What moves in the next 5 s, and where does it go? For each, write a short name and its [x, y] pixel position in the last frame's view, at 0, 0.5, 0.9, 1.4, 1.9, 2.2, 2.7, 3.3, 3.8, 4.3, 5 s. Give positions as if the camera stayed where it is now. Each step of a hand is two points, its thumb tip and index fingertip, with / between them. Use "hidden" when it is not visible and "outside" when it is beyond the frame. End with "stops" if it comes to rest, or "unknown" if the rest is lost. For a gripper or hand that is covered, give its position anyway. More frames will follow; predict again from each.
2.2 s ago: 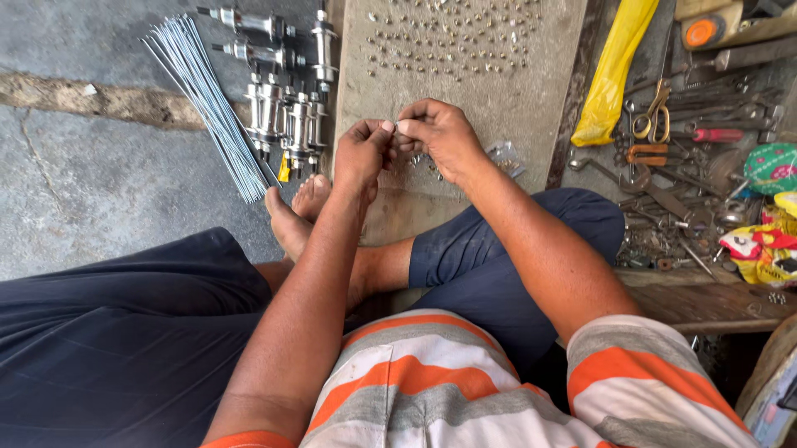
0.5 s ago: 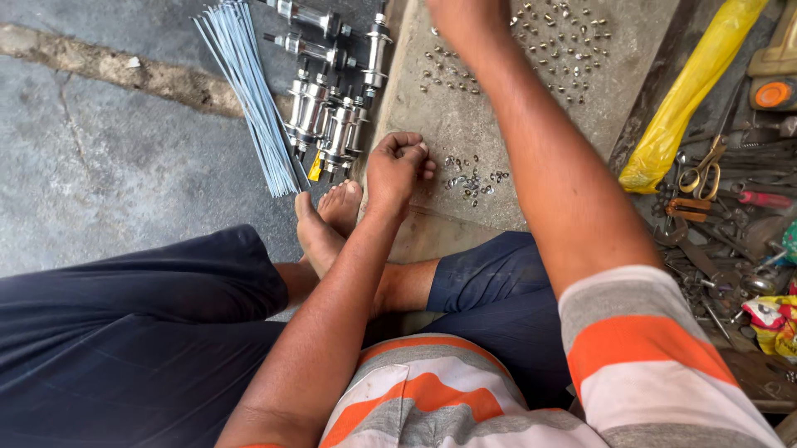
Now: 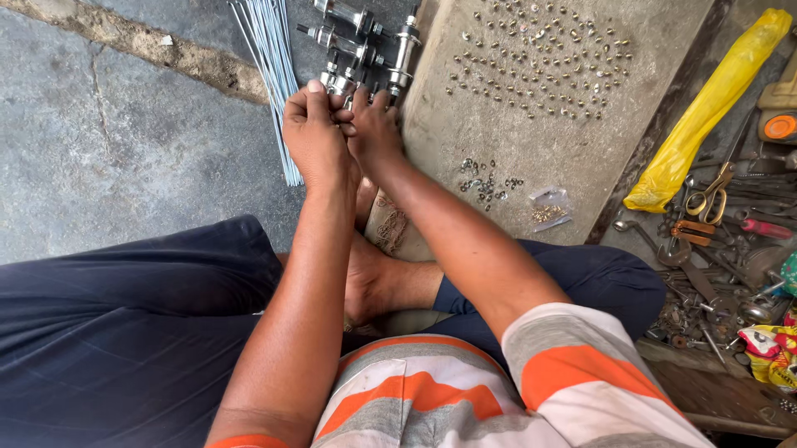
handful of small metal spoke nipples: [336, 119] [334, 118] [335, 116] [336, 123] [429, 164] [433, 168] [433, 177] [440, 173] [431, 162] [429, 162] [450, 168]
left hand: [312, 86]/[322, 96] [309, 83]/[319, 90] [316, 94]/[318, 88] [326, 107]/[330, 101] [430, 147]/[434, 140] [437, 151]/[437, 144] [445, 153]/[440, 159] [449, 150]/[448, 153] [442, 135]/[438, 140] [438, 140]/[436, 147] [457, 147]/[458, 159]
right hand: [349, 125]/[363, 89] [321, 138]/[331, 123] [365, 85]/[367, 88] [372, 91]/[370, 81] [491, 170]/[489, 158] [477, 171]/[479, 163] [566, 159]/[569, 153] [668, 146]/[664, 146] [477, 156]/[475, 139] [490, 149]/[493, 147] [468, 161]/[468, 155]

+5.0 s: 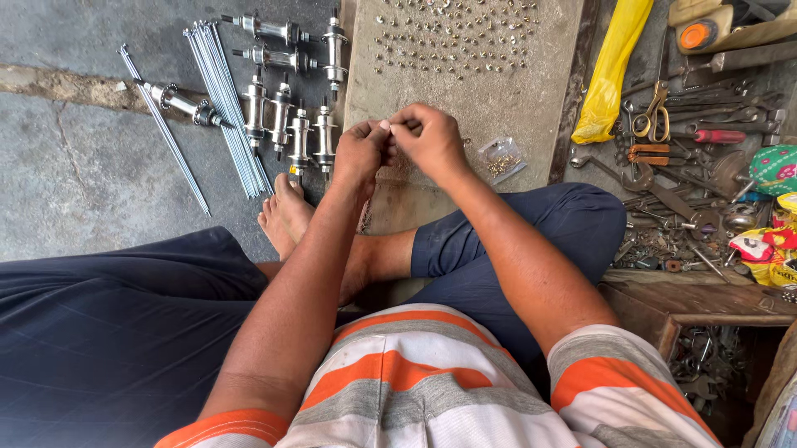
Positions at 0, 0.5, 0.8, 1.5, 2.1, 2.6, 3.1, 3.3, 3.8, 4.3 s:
left hand: [386, 120]/[391, 131] [382, 132]/[391, 128] [384, 124]/[385, 128] [378, 119]/[376, 124] [378, 117]/[380, 127] [383, 119]/[385, 128] [375, 126]/[387, 125] [377, 134]/[388, 130] [383, 125]/[388, 129] [375, 124]/[375, 130]
right hand: [395, 129]/[394, 124] [386, 10]/[390, 8] outside [414, 116]/[421, 112] [398, 118]/[405, 113] [392, 119]/[390, 116] [395, 98]/[395, 92] [397, 25]/[396, 20] [391, 6]/outside [422, 141]/[425, 132]

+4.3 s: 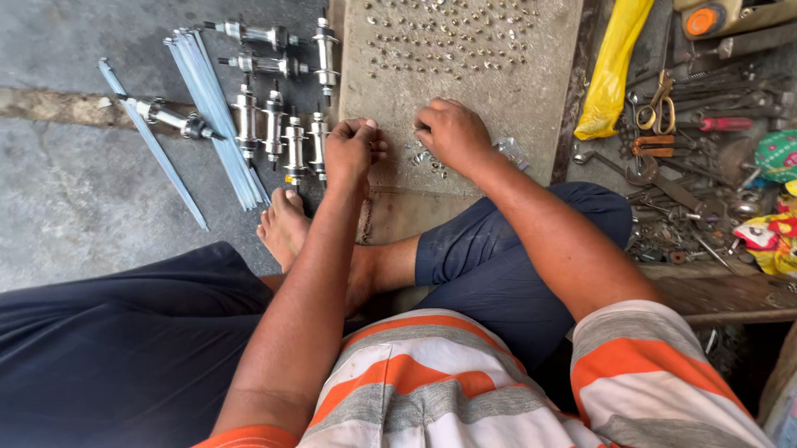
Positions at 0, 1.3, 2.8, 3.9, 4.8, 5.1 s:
left hand: [373, 122]/[373, 128] [377, 133]/[387, 129] [389, 128]/[390, 136] [375, 130]/[379, 126] [376, 132]/[378, 128] [384, 136]/[382, 131]
right hand: [420, 137]/[422, 128] [425, 41]/[424, 35] [398, 129]/[398, 126] [371, 33]/[375, 27] [413, 155]/[413, 143] [406, 145]/[407, 139]

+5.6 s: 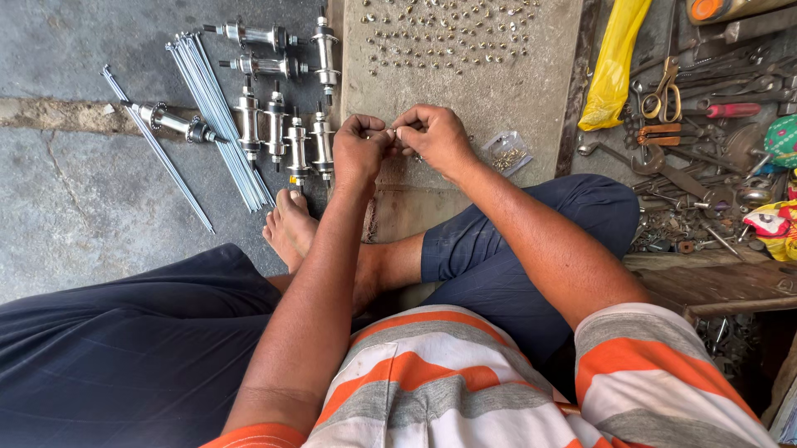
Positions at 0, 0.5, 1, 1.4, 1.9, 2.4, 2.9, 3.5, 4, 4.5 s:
handful of small metal spoke nipples: [387, 139] [382, 136] [386, 141] [380, 143] [387, 145] [386, 138] [386, 147] [390, 149] [370, 136] [382, 150]
left hand: [388, 131]/[382, 128] [380, 131]/[387, 123] [386, 123]/[390, 127] [391, 128]/[389, 128] [399, 135]/[399, 133] [404, 140]/[398, 133] [382, 134]/[392, 126] [396, 130]/[397, 137] [380, 126]/[378, 123] [391, 132]/[389, 137]
right hand: [399, 133]/[396, 129] [407, 59]/[405, 54] [382, 7]/outside [429, 119]/[426, 110] [425, 134]/[426, 128] [409, 141]/[406, 135] [417, 100]/[414, 94] [396, 3]/outside [420, 106]/[419, 98] [419, 142]/[419, 136]

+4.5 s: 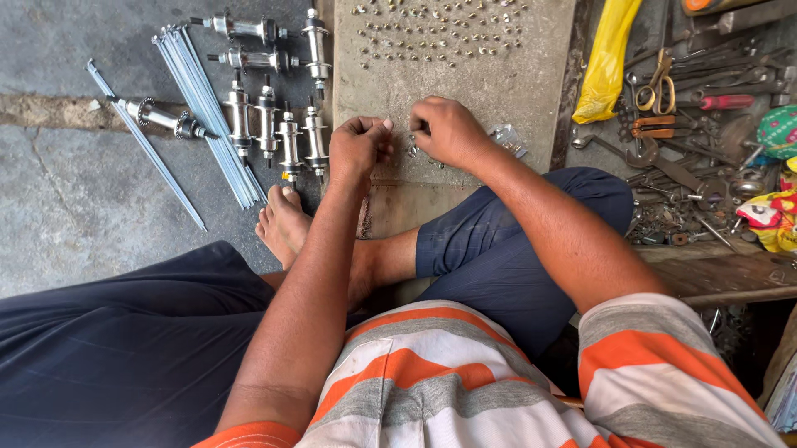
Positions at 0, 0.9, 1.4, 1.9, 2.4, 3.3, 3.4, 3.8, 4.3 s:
left hand: [389, 122]/[387, 128] [377, 121]/[389, 122] [379, 116]/[385, 121] [380, 121]/[378, 119] [385, 119]/[384, 126] [372, 131]/[381, 125] [375, 129]/[377, 126] [376, 119]/[378, 122] [380, 121]/[380, 121]
right hand: [417, 133]/[418, 127] [389, 101]/[391, 99] [354, 19]/[356, 10] [421, 142]/[418, 132] [397, 123]/[396, 115] [356, 54]/[359, 48] [352, 45]/[356, 39] [398, 75]/[400, 68] [415, 158]/[413, 151]

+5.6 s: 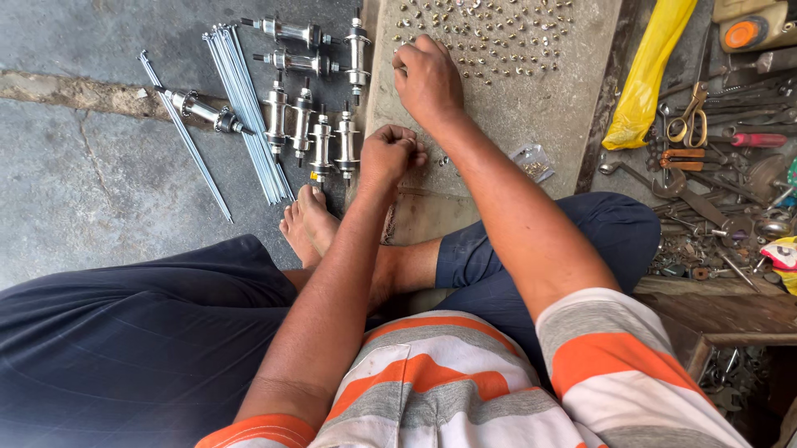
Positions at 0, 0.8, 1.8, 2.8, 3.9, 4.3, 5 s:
right hand: [398, 74]/[402, 71] [451, 169]/[449, 159] [426, 145]/[430, 139] [456, 160]/[454, 151] [431, 145]/[434, 140] [435, 94]/[438, 89] [448, 170]/[446, 164]

